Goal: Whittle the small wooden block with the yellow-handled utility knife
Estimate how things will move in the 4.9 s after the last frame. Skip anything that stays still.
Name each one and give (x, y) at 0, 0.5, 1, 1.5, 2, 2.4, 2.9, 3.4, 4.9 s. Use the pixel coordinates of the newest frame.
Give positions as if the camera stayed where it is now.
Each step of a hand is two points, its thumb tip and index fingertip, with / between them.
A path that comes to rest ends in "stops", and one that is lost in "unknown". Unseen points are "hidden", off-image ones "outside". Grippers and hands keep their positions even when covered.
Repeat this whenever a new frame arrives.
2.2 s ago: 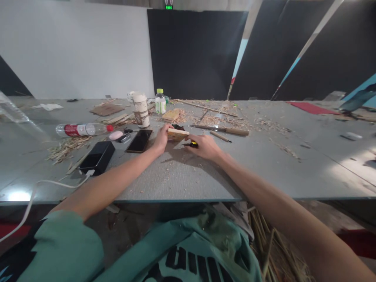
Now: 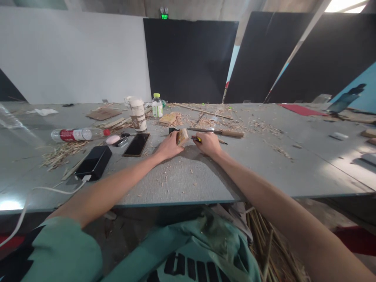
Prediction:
small wooden block: (182, 137) (183, 139) (185, 140) (185, 140) (201, 148) (184, 138) (185, 141) (181, 136) (182, 138)
yellow and black utility knife: (198, 139) (198, 141) (196, 140) (198, 142) (206, 134) (200, 137) (198, 141) (199, 137) (197, 142)
left hand: (183, 148)/(181, 135) (182, 149)/(182, 136) (184, 150)/(183, 137) (184, 150)/(184, 138) (196, 160)/(198, 143) (183, 148)/(182, 135) (184, 151)/(184, 137) (180, 147)/(180, 134) (181, 148)/(182, 133)
right hand: (196, 140)/(196, 140) (195, 143)/(195, 141) (196, 140)/(196, 140) (196, 144)/(195, 143) (203, 135)/(203, 137) (197, 138)/(198, 138) (196, 141)/(196, 141) (197, 138)/(198, 139) (195, 143)/(193, 141)

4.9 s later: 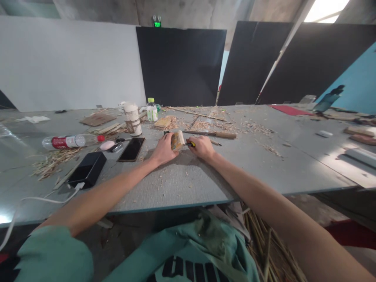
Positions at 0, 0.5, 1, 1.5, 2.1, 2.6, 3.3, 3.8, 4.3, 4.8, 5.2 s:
small wooden block: (177, 141) (180, 141) (178, 142) (184, 143) (182, 142) (184, 146) (176, 139) (178, 141) (178, 140) (166, 132) (169, 131)
yellow and black utility knife: (192, 144) (193, 139) (193, 144) (204, 134) (195, 142) (211, 131) (196, 140) (192, 148) (193, 146) (194, 145) (191, 147)
left hand: (177, 151)/(176, 136) (178, 152)/(178, 137) (178, 153)/(178, 138) (181, 154)/(182, 137) (180, 152)/(178, 136) (184, 158)/(187, 140) (179, 149)/(175, 129) (176, 147)/(180, 130) (173, 143)/(179, 133) (169, 136)/(161, 118) (178, 141)/(166, 120)
right hand: (190, 146)/(188, 144) (192, 139)/(192, 139) (191, 145)/(190, 143) (201, 133)/(201, 135) (196, 142)/(192, 141) (207, 130)/(207, 133) (191, 141)/(192, 143) (187, 150)/(189, 153) unknown

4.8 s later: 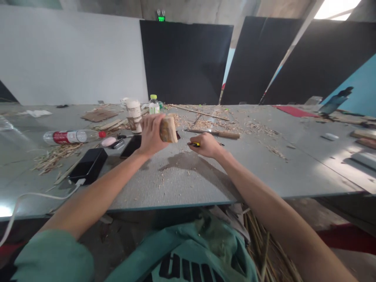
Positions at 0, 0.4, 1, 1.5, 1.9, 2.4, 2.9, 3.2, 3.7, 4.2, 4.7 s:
small wooden block: (168, 130) (170, 130) (175, 139) (176, 145) (173, 143) (173, 141) (175, 140) (175, 140) (177, 142) (186, 145) (177, 140)
yellow and black utility knife: (196, 144) (192, 146) (194, 141) (192, 140) (183, 138) (182, 136) (198, 129) (186, 137) (188, 135) (212, 129) (188, 140)
left hand: (171, 135)/(163, 115) (179, 140)/(168, 118) (182, 139)/(171, 133) (181, 139)/(183, 135) (180, 138)/(180, 138) (182, 138)/(180, 142) (180, 139)/(177, 146) (180, 140)/(179, 146) (181, 140)/(181, 144) (188, 148)/(182, 156) (181, 142)/(180, 145)
right hand: (190, 145)/(195, 149) (184, 147)/(188, 149) (185, 139)/(186, 143) (186, 140)/(187, 141) (184, 139)/(184, 143) (183, 139)/(184, 142) (198, 129)/(198, 137) (187, 133)/(188, 143) (188, 130)/(190, 139) (213, 124)/(210, 135) (190, 135)/(192, 146)

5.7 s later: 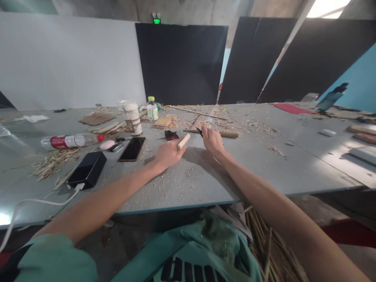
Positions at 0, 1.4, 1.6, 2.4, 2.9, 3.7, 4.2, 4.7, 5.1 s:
small wooden block: (183, 143) (183, 144) (182, 141) (174, 139) (174, 140) (177, 141) (174, 143) (177, 141) (177, 141)
yellow and black utility knife: (201, 132) (206, 130) (210, 126) (186, 142) (184, 139) (202, 132) (187, 144) (191, 136) (196, 137)
left hand: (186, 147)/(186, 142) (187, 147)/(181, 152) (186, 145)/(183, 145) (172, 144)/(173, 135) (173, 143)/(174, 137) (175, 146)/(174, 138) (168, 148)/(172, 139) (177, 145)/(177, 137) (176, 145)/(176, 136)
right hand: (202, 126)/(201, 139) (206, 127)/(205, 137) (207, 126)/(208, 126) (186, 144)/(181, 142) (187, 142)/(186, 141) (203, 135)/(203, 137) (187, 140)/(192, 147) (194, 133)/(196, 141) (198, 133)/(200, 142)

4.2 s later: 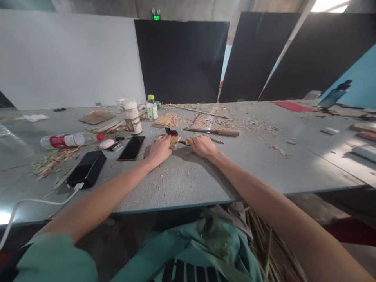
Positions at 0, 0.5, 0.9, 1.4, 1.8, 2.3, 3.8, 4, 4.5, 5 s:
small wooden block: (175, 142) (178, 140) (178, 140) (176, 139) (176, 139) (176, 139) (175, 137) (175, 137) (182, 140) (176, 136)
yellow and black utility knife: (187, 143) (192, 135) (197, 136) (190, 137) (191, 135) (190, 135) (185, 141) (186, 140) (203, 130) (185, 141)
thin pencil-like stick: (216, 140) (216, 140) (216, 140) (216, 140) (216, 140) (216, 140) (216, 140) (216, 140) (204, 140) (213, 139)
left hand: (168, 147)/(172, 138) (177, 144)/(177, 136) (176, 144)/(177, 135) (178, 143)/(178, 135) (179, 141)/(178, 133) (178, 141)/(179, 134) (176, 141)/(174, 133) (176, 140)/(176, 133) (185, 144)/(185, 140) (178, 141)/(177, 140)
right hand: (188, 139)/(192, 146) (195, 132)/(197, 139) (199, 132)/(200, 140) (192, 134)/(193, 141) (193, 131)/(194, 137) (193, 131)/(195, 138) (187, 136)/(190, 145) (186, 136)/(189, 143) (207, 126)/(207, 137) (187, 136)/(188, 145)

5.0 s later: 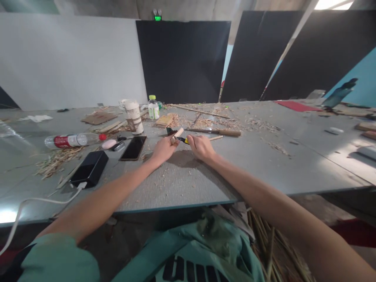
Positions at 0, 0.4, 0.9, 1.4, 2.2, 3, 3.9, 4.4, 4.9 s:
small wooden block: (177, 136) (177, 135) (185, 142) (174, 137) (173, 137) (171, 137) (173, 137) (169, 139) (169, 138)
yellow and black utility knife: (186, 141) (186, 138) (214, 127) (185, 136) (184, 138) (183, 138) (183, 139) (182, 132) (184, 135)
left hand: (179, 141)/(178, 140) (179, 140)/(178, 138) (186, 146)/(185, 145) (178, 140)/(180, 136) (183, 137)/(178, 142) (180, 134)/(176, 139) (183, 138)/(179, 138) (178, 133)/(176, 136) (179, 135)/(175, 139)
right hand: (188, 136)/(189, 145) (188, 133)/(189, 140) (215, 123)/(214, 132) (186, 138)/(187, 141) (183, 141)/(183, 143) (184, 139)/(184, 143) (184, 142)/(179, 141) (183, 134)/(183, 133) (182, 138)/(185, 139)

